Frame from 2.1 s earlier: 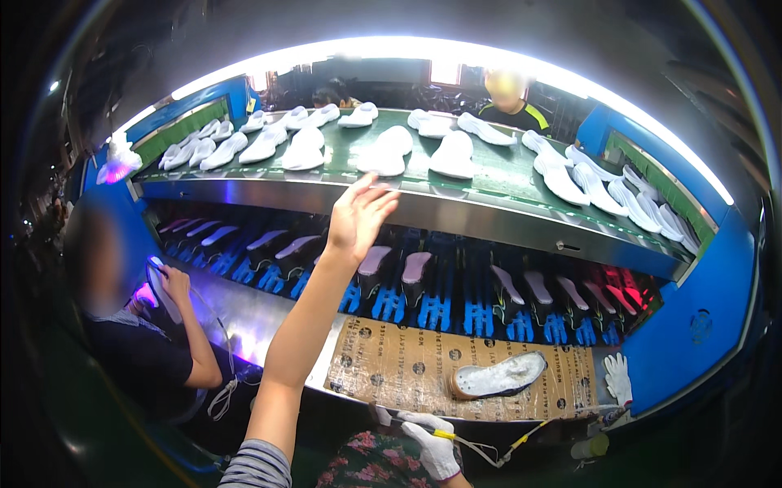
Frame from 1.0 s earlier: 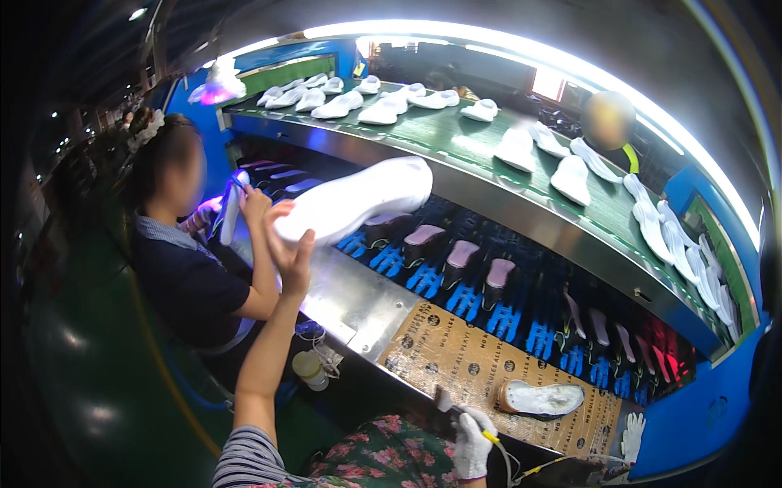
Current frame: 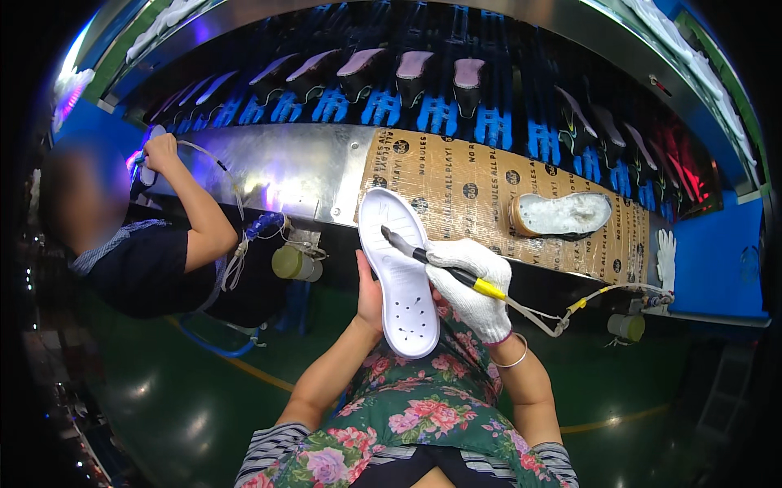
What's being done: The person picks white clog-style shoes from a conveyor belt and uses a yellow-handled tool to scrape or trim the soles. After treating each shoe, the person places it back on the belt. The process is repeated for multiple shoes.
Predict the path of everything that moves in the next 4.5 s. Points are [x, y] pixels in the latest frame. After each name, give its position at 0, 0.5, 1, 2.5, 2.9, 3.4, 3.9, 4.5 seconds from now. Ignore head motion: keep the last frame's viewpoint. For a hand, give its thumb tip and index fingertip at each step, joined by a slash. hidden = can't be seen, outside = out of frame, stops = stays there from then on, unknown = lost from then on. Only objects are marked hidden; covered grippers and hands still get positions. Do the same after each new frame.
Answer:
yellow-handled brush tool: [446, 266] [425, 303] [444, 279] [412, 320] [415, 332] [424, 303] [457, 262] [456, 275]
white clog sole: [400, 273] [409, 274] [396, 272] [353, 220] [391, 223] [423, 222] [362, 244] [415, 266]
left hand: [353, 251]/[422, 246] [366, 256]/[421, 241] [348, 251]/[409, 231] [299, 211]/[384, 189] [330, 200]/[424, 216] [386, 178]/[437, 203] [311, 231]/[363, 210] [374, 269]/[427, 252]
right hand: [429, 275]/[430, 255] [415, 287]/[404, 268] [419, 289]/[413, 270] [396, 324]/[392, 315] [395, 335]/[387, 323] [409, 308]/[406, 294] [451, 260]/[447, 244] [440, 274]/[439, 257]

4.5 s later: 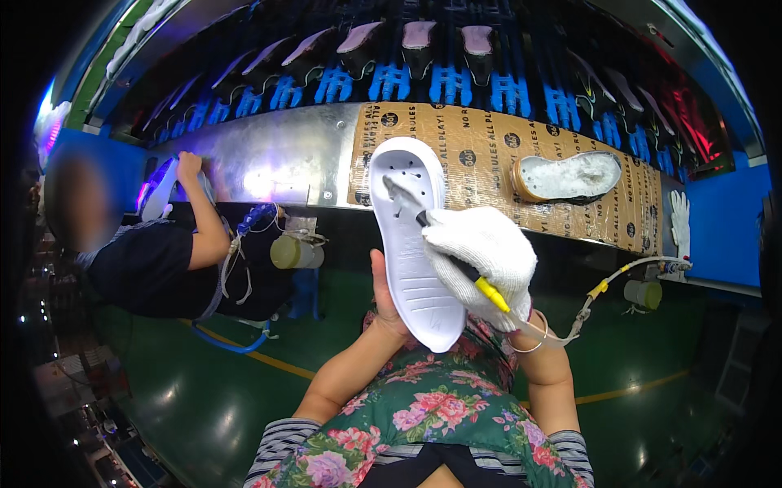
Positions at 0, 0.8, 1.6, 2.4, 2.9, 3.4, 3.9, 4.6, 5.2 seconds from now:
yellow-handled brush tool: [452, 253] [444, 266] [428, 289] [428, 318] [434, 324] [430, 309] [443, 294] [496, 206] [427, 299]
white clog sole: [413, 244] [397, 234] [376, 184] [410, 168] [462, 200] [462, 193] [428, 166] [427, 208] [414, 177]
left hand: [369, 251]/[426, 227] [356, 247]/[408, 215] [324, 211]/[404, 174] [306, 191]/[434, 193] [349, 193]/[452, 194] [354, 182]/[451, 188] [332, 173]/[447, 179] [367, 199]/[439, 194] [340, 179]/[430, 177]
right hand: [435, 253]/[430, 235] [426, 275]/[419, 257] [413, 290]/[404, 274] [409, 325]/[402, 314] [412, 334]/[404, 322] [415, 317]/[402, 307] [416, 314]/[412, 298] [476, 203]/[475, 183] [414, 302]/[411, 291]

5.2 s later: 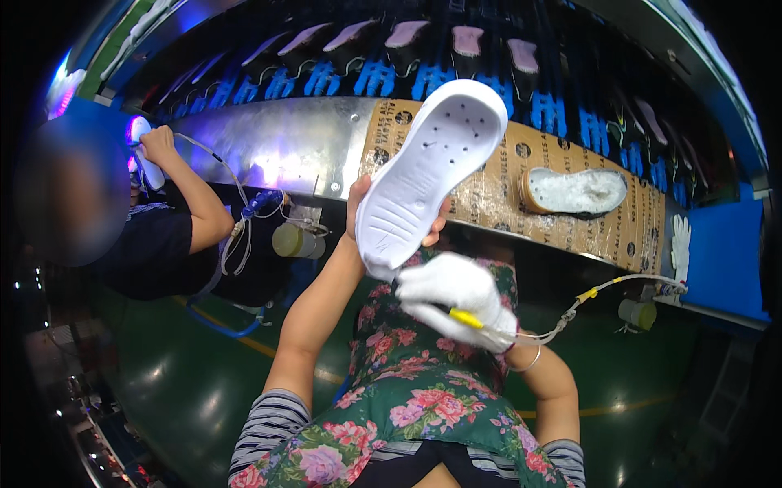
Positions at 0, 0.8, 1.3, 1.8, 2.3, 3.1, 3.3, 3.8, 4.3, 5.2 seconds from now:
yellow-handled brush tool: [428, 299] [490, 248] [480, 246] [487, 238] [494, 239] [435, 267] [446, 253] [422, 280] [440, 263] [411, 309]
white clog sole: [425, 177] outside hidden hidden hidden hidden hidden hidden hidden hidden
white clog sole: hidden outside outside outside [214, 27] [402, 277] [408, 256] [416, 257] [396, 252] [357, 206]
left hand: [351, 172]/[440, 178] outside outside outside [168, 90]/[146, 94] [354, 245]/[427, 255] [355, 231]/[436, 226] [365, 237]/[430, 222] [343, 231]/[406, 210] [304, 210]/[401, 203]
right hand: [414, 300]/[412, 289] [480, 253]/[479, 237] [466, 243]/[462, 231] [474, 237]/[471, 226] [483, 235]/[483, 223] [418, 275]/[417, 257] [431, 262]/[431, 244] [415, 273]/[402, 257] [419, 276]/[407, 257] [400, 307]/[388, 295]

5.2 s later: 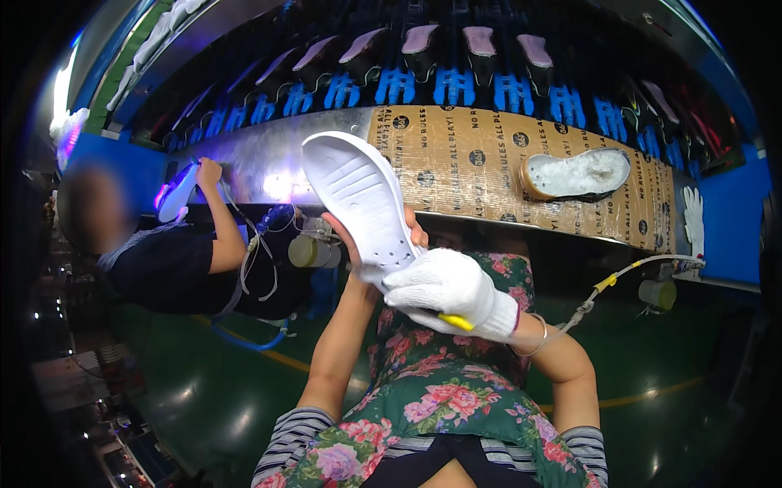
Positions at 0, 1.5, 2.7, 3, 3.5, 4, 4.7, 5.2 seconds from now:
yellow-handled brush tool: [422, 304] [430, 299] [463, 237] [462, 224] [468, 227] [433, 256] [421, 279] [437, 287]
white clog sole: [364, 210] [439, 218] [421, 229] [426, 230] [429, 233] [405, 211] [378, 185] [379, 177]
left hand: [314, 218]/[405, 204] [407, 191]/[444, 203] [366, 248]/[430, 227] [371, 242]/[440, 214] [386, 251]/[434, 224] [362, 234]/[417, 204] [335, 217]/[405, 177] [322, 216]/[405, 175]
right hand: [411, 302]/[398, 291] [416, 305]/[404, 298] [447, 247]/[448, 227] [451, 233]/[443, 212] [454, 231]/[451, 213] [422, 258]/[411, 241] [409, 283]/[401, 273] [418, 298]/[410, 286]

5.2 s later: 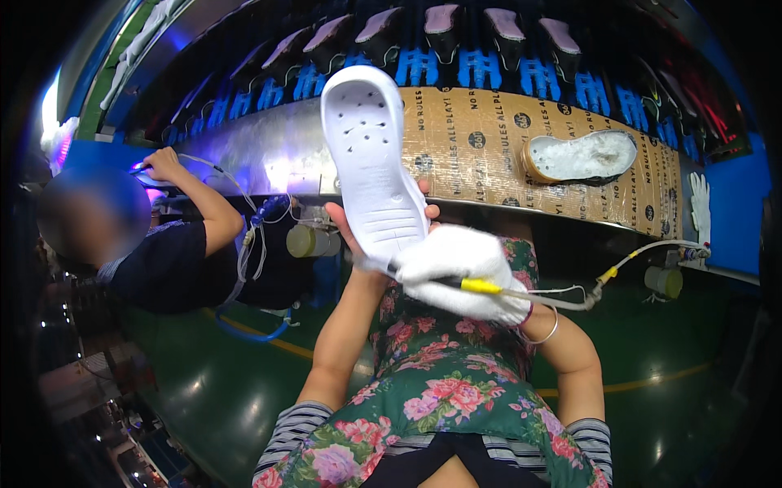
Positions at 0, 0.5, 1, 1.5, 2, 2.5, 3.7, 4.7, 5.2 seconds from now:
yellow-handled brush tool: [434, 278] [435, 275] [429, 299] [427, 313] [446, 272] [443, 258] [429, 314] [522, 235] [502, 236]
white clog sole: [373, 165] [411, 164] [442, 173] [461, 183] [449, 159] [434, 157] [427, 160] outside outside
left hand: [315, 207]/[400, 162] [322, 186]/[434, 170] [338, 174]/[441, 168] [351, 177]/[445, 168] [343, 165]/[449, 154] [346, 161]/[445, 154] [335, 175]/[438, 165] [154, 90]/outside outside
right hand: [415, 290]/[406, 278] [424, 280]/[414, 267] [425, 304]/[406, 295] [418, 325]/[403, 315] [425, 284]/[420, 269] [423, 267]/[423, 251] [413, 326]/[404, 317] [513, 240]/[511, 224] [489, 237]/[487, 223]

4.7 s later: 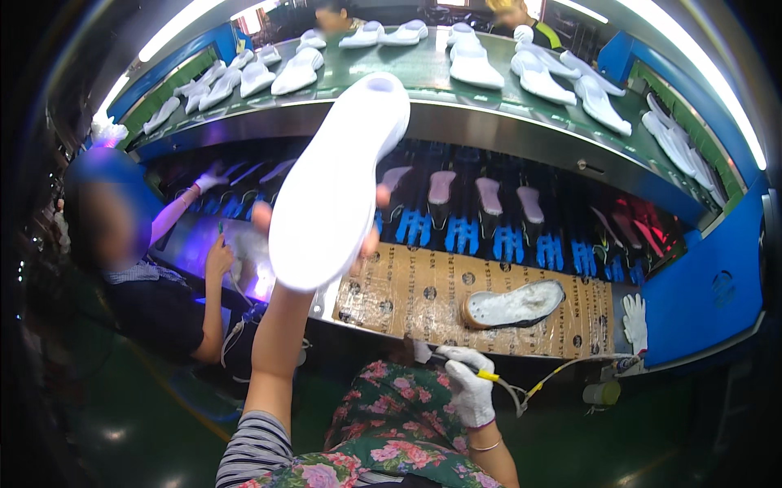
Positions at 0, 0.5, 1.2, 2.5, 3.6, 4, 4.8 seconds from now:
yellow-handled brush tool: [455, 364] [441, 366] [448, 359] [346, 337] [403, 379] [400, 377] [396, 392]
white clog sole: [336, 181] [402, 61] [402, 61] [402, 61] hidden hidden hidden
white clog sole: [297, 72] [297, 72] [304, 67] [347, 374] [397, 370] [376, 358] [354, 347]
left hand: [240, 204]/[360, 162] [379, 82]/[359, 73] [322, 83]/[300, 63] [332, 356]/[367, 358] [362, 354]/[408, 346] [336, 347]/[387, 331] [306, 342]/[383, 344]
right hand: [447, 367]/[447, 355] [431, 366]/[430, 356] [437, 359]/[437, 349] [341, 350]/[338, 338] [394, 382]/[391, 370] [389, 383]/[383, 368] [388, 400]/[379, 388]

